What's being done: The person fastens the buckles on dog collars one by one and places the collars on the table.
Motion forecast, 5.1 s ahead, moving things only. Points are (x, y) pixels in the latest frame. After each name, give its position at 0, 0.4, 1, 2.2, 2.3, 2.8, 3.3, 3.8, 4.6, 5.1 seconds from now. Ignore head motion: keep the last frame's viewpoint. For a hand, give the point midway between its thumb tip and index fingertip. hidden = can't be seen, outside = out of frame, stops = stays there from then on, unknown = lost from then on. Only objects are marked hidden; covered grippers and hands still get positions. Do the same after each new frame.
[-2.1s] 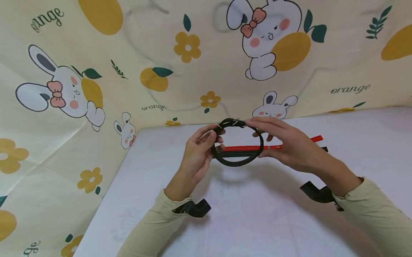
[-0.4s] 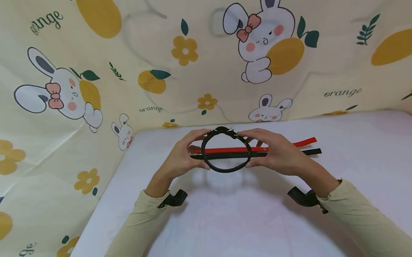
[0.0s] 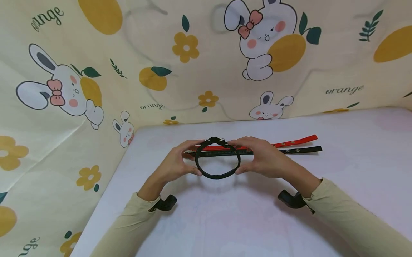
black dog collar: (218, 177) (217, 183) (223, 189) stops
left hand: (209, 157) (208, 165) (215, 173) (210, 168) (205, 166) (190, 152) (190, 156) (191, 158) (190, 155) (189, 151)
right hand: (235, 158) (233, 165) (239, 173) (253, 161) (260, 156) (308, 140) (325, 151) (319, 153) (316, 141) (311, 136)

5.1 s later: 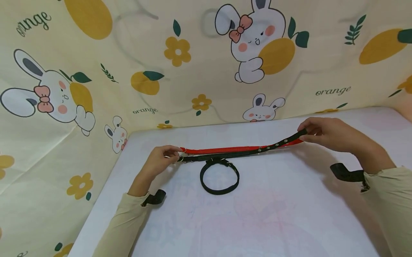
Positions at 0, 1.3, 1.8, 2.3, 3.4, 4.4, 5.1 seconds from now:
black dog collar: (243, 153) (242, 153) (241, 147) (247, 161) (250, 168) (248, 173) (243, 179)
left hand: (183, 155) (184, 151) (183, 139) (193, 136) (216, 137) (228, 145) (231, 145)
right hand: (302, 136) (289, 134) (289, 119) (287, 117) (256, 134) (243, 150) (240, 152)

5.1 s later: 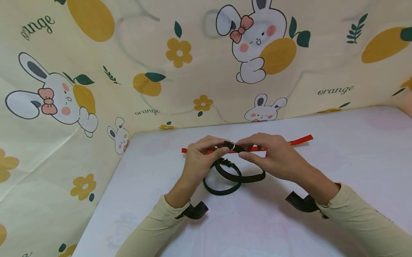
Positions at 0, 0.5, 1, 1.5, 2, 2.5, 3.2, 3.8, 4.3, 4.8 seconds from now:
black dog collar: (245, 179) (242, 170) (245, 169) (245, 168) (245, 171) (245, 173) (243, 169) (243, 172) stops
left hand: (233, 146) (221, 137) (224, 139) (227, 142) (232, 146) (235, 149) (237, 153) (232, 149) stops
right hand: (242, 152) (247, 149) (249, 144) (247, 146) (246, 150) (244, 152) (243, 156) (245, 150) (241, 146) (241, 145)

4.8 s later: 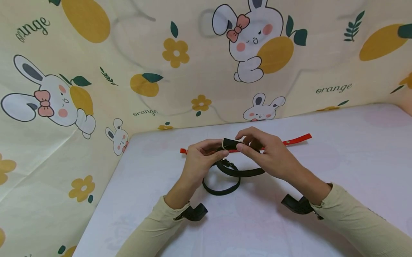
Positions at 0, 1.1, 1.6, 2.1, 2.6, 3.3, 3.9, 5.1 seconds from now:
black dog collar: (243, 173) (241, 172) (240, 173) (238, 172) (239, 174) (235, 171) stops
left hand: (231, 148) (231, 145) (227, 143) (220, 139) (229, 144) (224, 141) stops

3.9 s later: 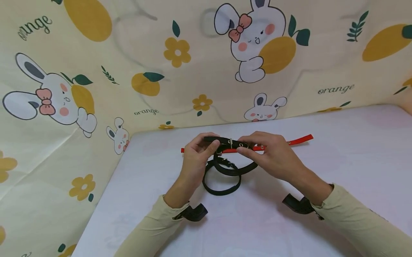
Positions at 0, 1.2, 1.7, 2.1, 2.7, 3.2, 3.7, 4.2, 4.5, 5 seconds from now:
left hand: (223, 139) (224, 141) (223, 139) (227, 142) (230, 143) (230, 143) (228, 143) (212, 132) (216, 136) (222, 139)

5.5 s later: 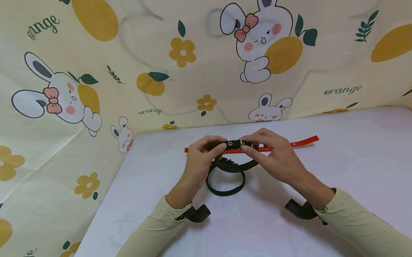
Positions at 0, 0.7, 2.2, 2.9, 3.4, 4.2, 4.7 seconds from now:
left hand: (230, 143) (231, 145) (225, 141) (233, 145) (237, 148) stops
right hand: (245, 145) (244, 146) (252, 138) (247, 143) (244, 145) (245, 148) (246, 148)

